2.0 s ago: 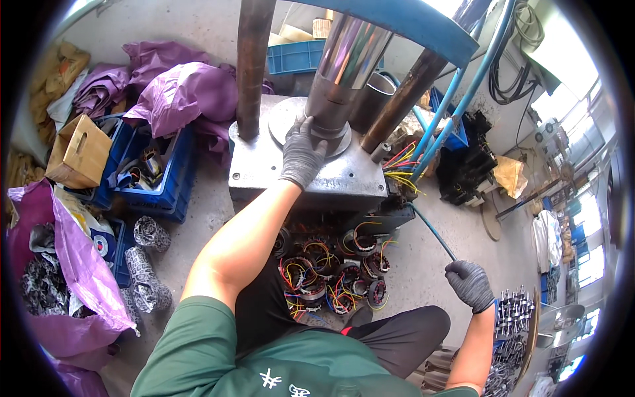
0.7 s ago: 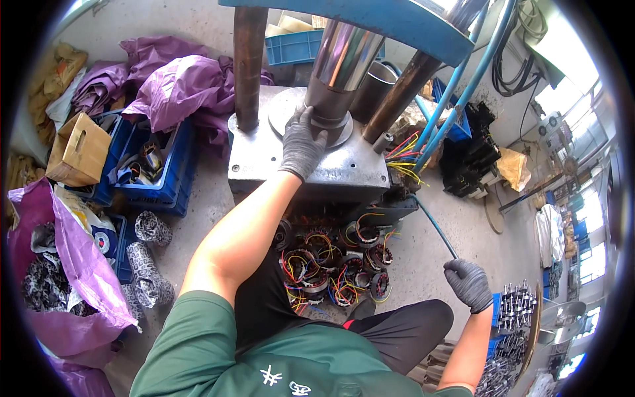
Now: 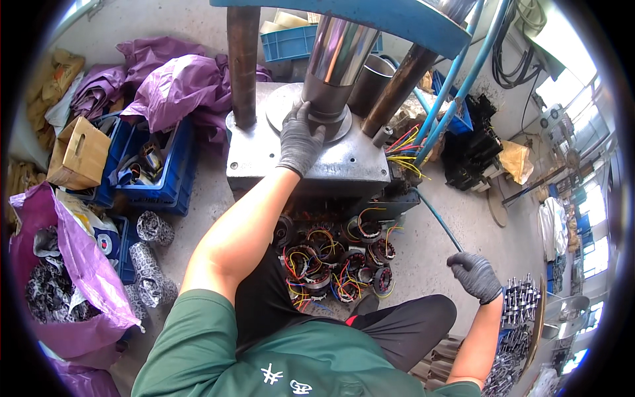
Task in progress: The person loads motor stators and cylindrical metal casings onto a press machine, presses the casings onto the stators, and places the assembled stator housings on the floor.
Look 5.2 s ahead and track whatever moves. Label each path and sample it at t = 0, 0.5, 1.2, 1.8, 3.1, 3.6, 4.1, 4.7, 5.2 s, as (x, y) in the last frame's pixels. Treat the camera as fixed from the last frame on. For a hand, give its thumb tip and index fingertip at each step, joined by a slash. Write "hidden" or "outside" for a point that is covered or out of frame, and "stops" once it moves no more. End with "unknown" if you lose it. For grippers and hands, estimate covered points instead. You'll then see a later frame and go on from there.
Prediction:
blue press lever with ball knob: (443, 223) (442, 224) (441, 221) (472, 205) hidden hidden hidden hidden hidden
left hand: (319, 128)/(306, 102) (317, 127)/(305, 102) (314, 128)/(302, 103) (309, 127)/(308, 109) (344, 142)/(342, 127) (377, 178)/(378, 161) (378, 194)/(383, 177) (368, 197)/(378, 183) (377, 204)/(388, 187)
right hand: (456, 266)/(453, 261) (456, 267)/(451, 261) (455, 265)/(449, 258) (500, 185)/(500, 174) (473, 112)/(477, 125) (486, 140)/(496, 136) (482, 176)/(488, 183) (464, 188)/(469, 184) (458, 188)/(463, 182)

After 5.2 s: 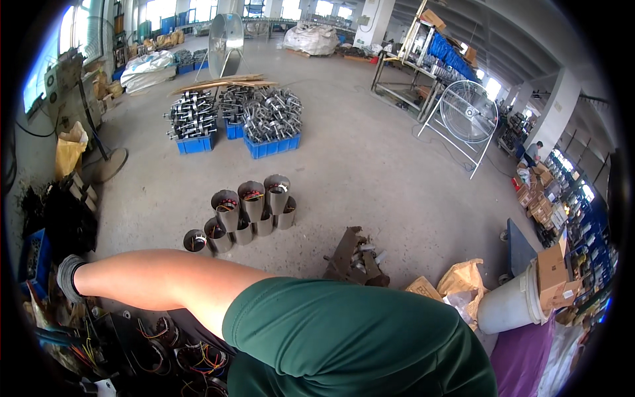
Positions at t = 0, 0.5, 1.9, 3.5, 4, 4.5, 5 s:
left hand: (131, 377)/(114, 370) (129, 365)/(113, 359) (114, 381)/(105, 379) unknown
right hand: (76, 299)/(71, 288) (75, 300)/(70, 293) (83, 324)/(78, 312) unknown

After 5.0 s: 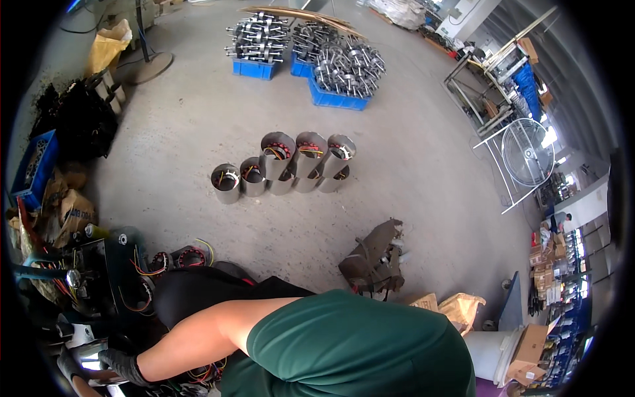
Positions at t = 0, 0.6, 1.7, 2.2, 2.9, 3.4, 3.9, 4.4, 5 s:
shiny cylindrical metal casing: (99, 359) (134, 360) (246, 170) (257, 163) hidden hidden hidden hidden hidden
dark steel cylindrical press mandrel: (75, 359) (95, 366) (104, 375) (102, 360) (98, 355) (88, 346) hidden hidden hidden
right hand: (101, 362)/(102, 364) (123, 352)/(118, 359) (235, 161)/(243, 161) (250, 162)/(246, 154) (122, 359)/(111, 341) (89, 359)/(92, 357) unknown

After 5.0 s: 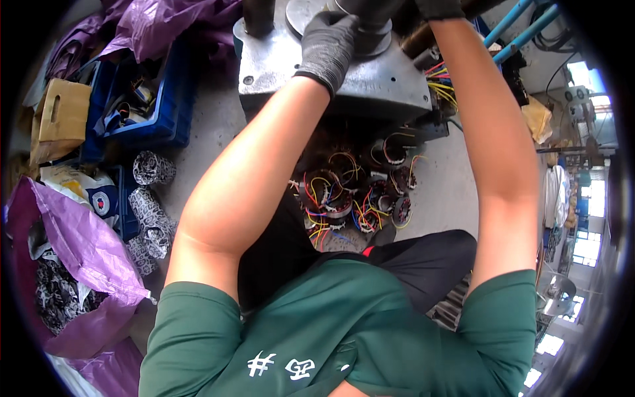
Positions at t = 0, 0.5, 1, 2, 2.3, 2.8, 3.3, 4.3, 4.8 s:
dark steel cylindrical press mandrel: (369, 12) hidden hidden (404, 11) stops
motor stator with red coils and wires: hidden (375, 203) (363, 214) (456, 135) (461, 136) (413, 99) (385, 74) (410, 128) (416, 133)
thin metal rod: hidden hidden hidden hidden hidden hidden hidden (493, 166) (479, 168)
left hand: (356, 18)/(348, 18) (400, 49)/(401, 45) (407, 67)/(406, 60) (431, 132)/(425, 123) (446, 140)/(436, 124) (405, 102)/(400, 85) (387, 79)/(374, 47) (406, 133)/(403, 105) (411, 137)/(409, 109)
right hand: outside (358, 215)/(373, 191) (356, 222)/(358, 206) (485, 135)/(479, 135) (486, 137)/(480, 142) (448, 107)/(435, 94) (434, 49)/(438, 50) (487, 161)/(489, 151) (468, 161)/(469, 152)

